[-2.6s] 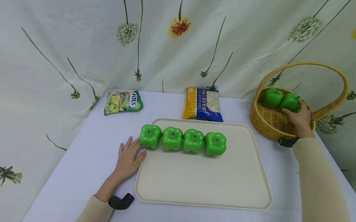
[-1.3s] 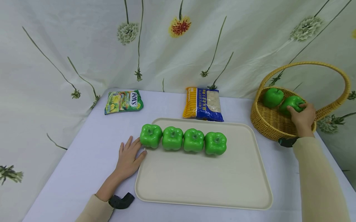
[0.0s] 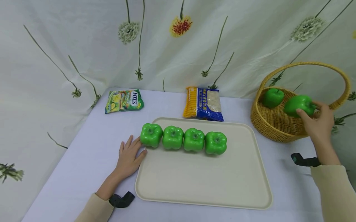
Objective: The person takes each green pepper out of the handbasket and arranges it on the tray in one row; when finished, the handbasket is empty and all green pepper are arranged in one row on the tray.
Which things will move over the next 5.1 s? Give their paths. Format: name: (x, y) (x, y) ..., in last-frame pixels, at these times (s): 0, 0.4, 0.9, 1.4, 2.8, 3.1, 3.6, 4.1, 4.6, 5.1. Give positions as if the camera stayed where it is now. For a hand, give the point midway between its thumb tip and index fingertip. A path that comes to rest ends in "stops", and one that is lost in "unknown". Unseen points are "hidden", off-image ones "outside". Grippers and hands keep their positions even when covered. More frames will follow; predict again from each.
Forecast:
green bell pepper: (299, 106) (293, 113) (261, 129) (241, 140) (237, 144) stops
right hand: (299, 105) (294, 114) (261, 129) (239, 139) (231, 142) (231, 142) (231, 143) (235, 139) (255, 126) (270, 113)

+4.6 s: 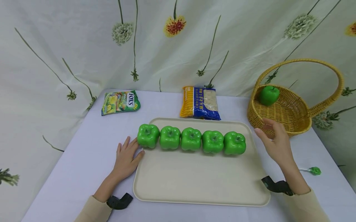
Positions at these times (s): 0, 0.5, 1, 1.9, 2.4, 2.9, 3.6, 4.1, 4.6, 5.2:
green bell pepper: (269, 95) (269, 95) (269, 95) (269, 95) (268, 95) (269, 95) (269, 96) (269, 97) (270, 96) (278, 99)
right hand: (251, 124) (266, 111) (277, 95) (271, 93) (268, 94) (268, 95) (267, 97) (267, 98) (267, 97) (276, 102)

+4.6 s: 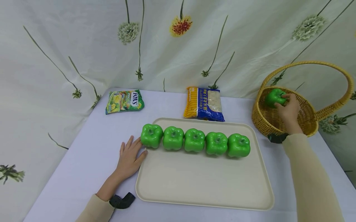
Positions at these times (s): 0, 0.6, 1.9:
green bell pepper: (276, 98) (285, 101) (262, 146)
right hand: (273, 99) (282, 104) (261, 150)

